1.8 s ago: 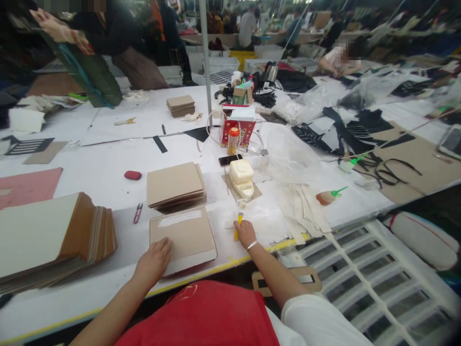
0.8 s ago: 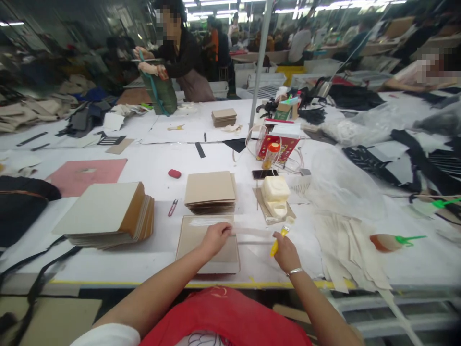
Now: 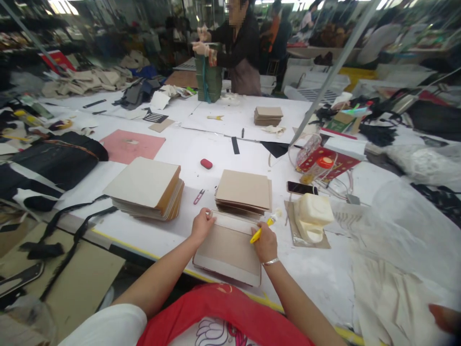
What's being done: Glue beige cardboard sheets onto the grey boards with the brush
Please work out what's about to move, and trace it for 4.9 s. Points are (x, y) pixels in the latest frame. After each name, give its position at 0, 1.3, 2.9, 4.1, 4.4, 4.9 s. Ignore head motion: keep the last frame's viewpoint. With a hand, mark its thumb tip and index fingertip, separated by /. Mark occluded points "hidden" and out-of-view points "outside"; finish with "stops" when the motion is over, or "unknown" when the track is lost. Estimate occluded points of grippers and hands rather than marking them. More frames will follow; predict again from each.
yellow-handled glue brush: (261, 231) (270, 234) (288, 248) (234, 216) (268, 227) (262, 298)
grey board: (143, 181) (143, 181) (226, 247) (226, 259) stops
left hand: (214, 218)/(210, 212) (186, 213)/(184, 206) (246, 287)/(246, 285) (238, 284)/(245, 270) stops
right hand: (254, 228)/(257, 225) (265, 234)/(265, 226) (282, 245)/(283, 234) (228, 213)/(229, 216) (262, 222)/(262, 227) (257, 291)/(252, 280)

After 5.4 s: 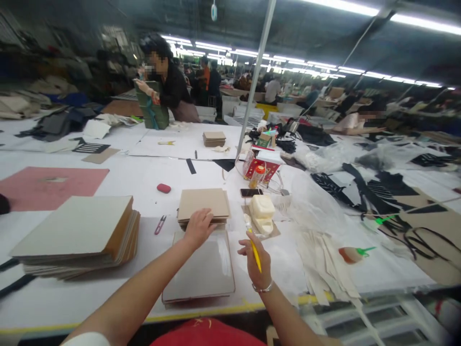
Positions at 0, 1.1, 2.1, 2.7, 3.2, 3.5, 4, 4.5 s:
yellow-handled glue brush: (254, 251) (228, 217) (232, 261) (234, 258) (232, 254) (231, 255) (200, 232) (233, 238)
beige cardboard sheet: (204, 203) (191, 201) (198, 257) (199, 256) (199, 255) (200, 254) (200, 259) (200, 259)
left hand: (213, 227)/(213, 219) (187, 218)/(183, 213) (169, 265)/(167, 272) (172, 265)/(167, 275) (164, 256)/(163, 254) (170, 263)/(166, 263) (181, 269)/(189, 262) (184, 271)/(188, 263)
right hand: (249, 246)/(247, 235) (221, 215)/(223, 213) (225, 259)/(228, 258) (226, 259)/(230, 256) (223, 258)/(229, 254) (222, 259)/(229, 255) (197, 226)/(193, 231) (227, 234)/(227, 236)

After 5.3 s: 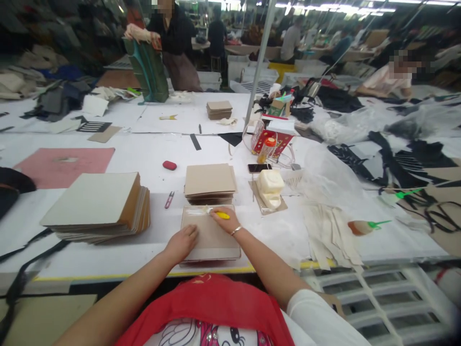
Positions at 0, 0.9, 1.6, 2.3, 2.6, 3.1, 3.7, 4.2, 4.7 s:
yellow-handled glue brush: (219, 213) (274, 246) (252, 238) (235, 222) (233, 218) (231, 209) (234, 208) (245, 207) (229, 221)
translucent white strip: hidden (269, 243) (235, 239) (207, 223) (206, 219) (205, 209) stops
left hand: (197, 239)/(200, 232) (208, 244)/(206, 235) (234, 244)/(232, 248) (192, 224)/(188, 227) (190, 223)/(185, 221) (187, 211)/(182, 208) (188, 211)/(183, 208) (189, 210)/(185, 202) (180, 225)/(178, 214)
right hand: (212, 214)/(210, 214) (269, 248)/(267, 247) (242, 243)/(242, 231) (227, 225)/(229, 221) (227, 220)/(227, 217) (225, 209)/(229, 206) (228, 209)/(231, 205) (236, 207)/(239, 202) (230, 221)/(224, 216)

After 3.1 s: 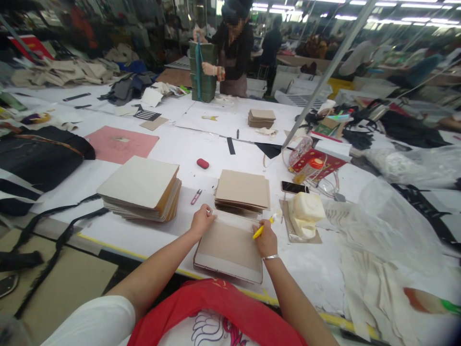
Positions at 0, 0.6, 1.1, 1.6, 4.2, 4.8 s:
yellow-handled glue brush: (262, 228) (265, 227) (279, 231) (258, 240) (353, 258) (264, 190)
left hand: (216, 216)/(211, 212) (217, 216)/(212, 211) (218, 216)/(216, 206) (209, 230)/(209, 218) (235, 278)/(241, 258) (249, 220)/(251, 205)
right hand: (256, 226)/(260, 223) (258, 227)/(262, 223) (269, 228)/(273, 223) (259, 241)/(254, 233) (351, 249)/(352, 241) (262, 189)/(262, 189)

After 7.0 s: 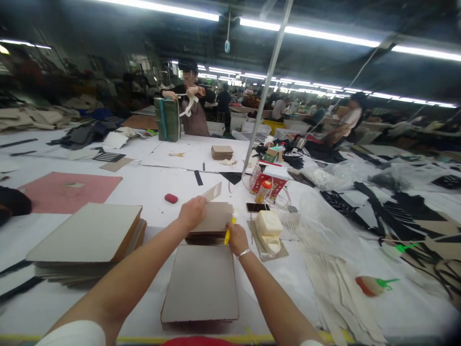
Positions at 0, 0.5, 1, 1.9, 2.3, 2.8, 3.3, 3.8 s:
yellow-handled glue brush: (230, 230) (236, 236) (249, 274) (237, 277) (236, 278) (236, 275) (235, 276) (216, 255)
beige cardboard sheet: (207, 196) (197, 212) (204, 267) (199, 275) (200, 275) (202, 274) (202, 272) (202, 279)
left hand: (202, 208)/(203, 207) (187, 231)/(182, 225) (165, 275)/(167, 277) (169, 283)/(167, 288) (170, 283)/(168, 288) (171, 283)/(167, 287) (170, 283)/(165, 289) (177, 288)/(185, 282)
right hand: (230, 230)/(228, 228) (225, 232)/(232, 229) (237, 275)/(243, 270) (229, 280)/(232, 275) (231, 280)/(233, 275) (229, 279)/(232, 274) (228, 278)/(232, 273) (216, 249)/(212, 248)

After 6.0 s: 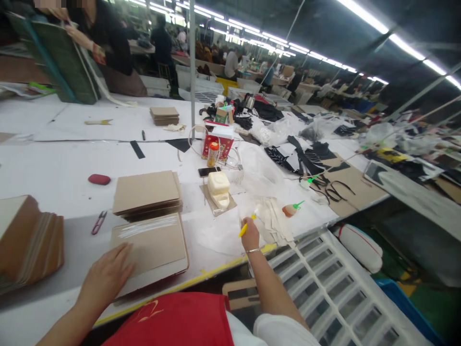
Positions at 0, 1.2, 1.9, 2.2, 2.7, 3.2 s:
yellow-handled glue brush: (246, 227) (200, 232) (172, 241) (153, 236) (167, 223) (177, 216)
translucent white strip: (244, 217) (168, 236) (133, 248) (122, 251) (131, 237) (138, 227)
right hand: (243, 223)/(244, 222) (195, 234)/(194, 233) (165, 248)/(166, 243) (139, 255)/(142, 239) (155, 232)/(163, 225) (165, 220)/(173, 215)

